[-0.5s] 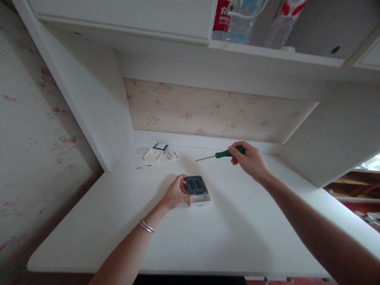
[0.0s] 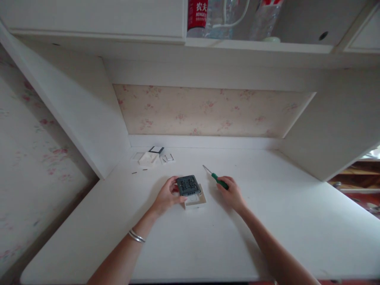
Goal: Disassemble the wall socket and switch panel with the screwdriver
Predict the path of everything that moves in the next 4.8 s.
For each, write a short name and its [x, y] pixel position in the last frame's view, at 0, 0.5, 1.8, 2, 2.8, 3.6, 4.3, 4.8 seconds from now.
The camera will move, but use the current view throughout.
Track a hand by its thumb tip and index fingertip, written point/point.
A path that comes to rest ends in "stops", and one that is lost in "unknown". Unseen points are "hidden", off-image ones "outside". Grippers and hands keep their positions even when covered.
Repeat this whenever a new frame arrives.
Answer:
green-handled screwdriver: [216, 178] [208, 178] stops
dark square socket module: [188, 185] [191, 187] [192, 188] [191, 189] [193, 190] [193, 189] [187, 175] [168, 167]
left hand: [186, 198]/[180, 178] [188, 200]/[182, 179] [188, 193]/[186, 182] [185, 189]/[187, 186] [186, 190]/[187, 192] [184, 191]/[186, 191] [161, 175]/[162, 175] [165, 172]/[169, 180]
right hand: [219, 184]/[217, 180] [214, 183]/[211, 181] [200, 187]/[197, 185] [199, 187]/[197, 186] [201, 186]/[199, 187] [203, 188]/[199, 187] [194, 170]/[192, 172] [176, 162]/[175, 163]

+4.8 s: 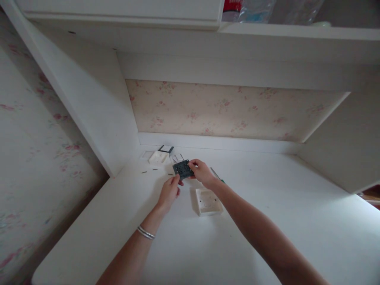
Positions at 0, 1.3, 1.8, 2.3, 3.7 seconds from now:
dark square socket module: [183, 169] [165, 162] [182, 157] hidden [190, 151]
white socket mounting box: [208, 202] [208, 202] [208, 202] [207, 197] [186, 167]
left hand: [179, 175]/[182, 183] [162, 170]/[165, 177] [177, 163]/[178, 169] unknown
right hand: [190, 164]/[188, 165] [179, 172]/[177, 172] [218, 207]/[215, 206] [213, 209]/[214, 214] [204, 214]/[206, 222]

